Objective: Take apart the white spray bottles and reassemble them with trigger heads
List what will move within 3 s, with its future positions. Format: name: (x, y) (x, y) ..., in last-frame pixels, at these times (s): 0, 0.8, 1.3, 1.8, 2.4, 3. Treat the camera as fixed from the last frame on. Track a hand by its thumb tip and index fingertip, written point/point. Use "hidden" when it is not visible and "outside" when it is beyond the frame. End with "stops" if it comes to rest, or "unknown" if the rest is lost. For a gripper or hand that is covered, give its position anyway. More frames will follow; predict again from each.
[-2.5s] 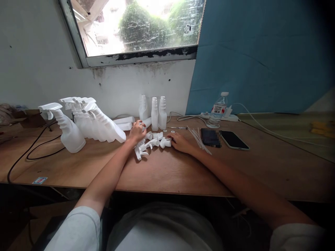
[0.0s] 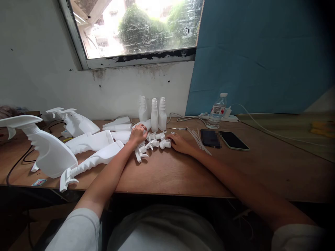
left hand: (146, 132)/(147, 131) (146, 132)/(146, 131) (139, 130)/(141, 128) (136, 130)/(139, 126) (139, 130)/(141, 126) (140, 131)/(143, 127)

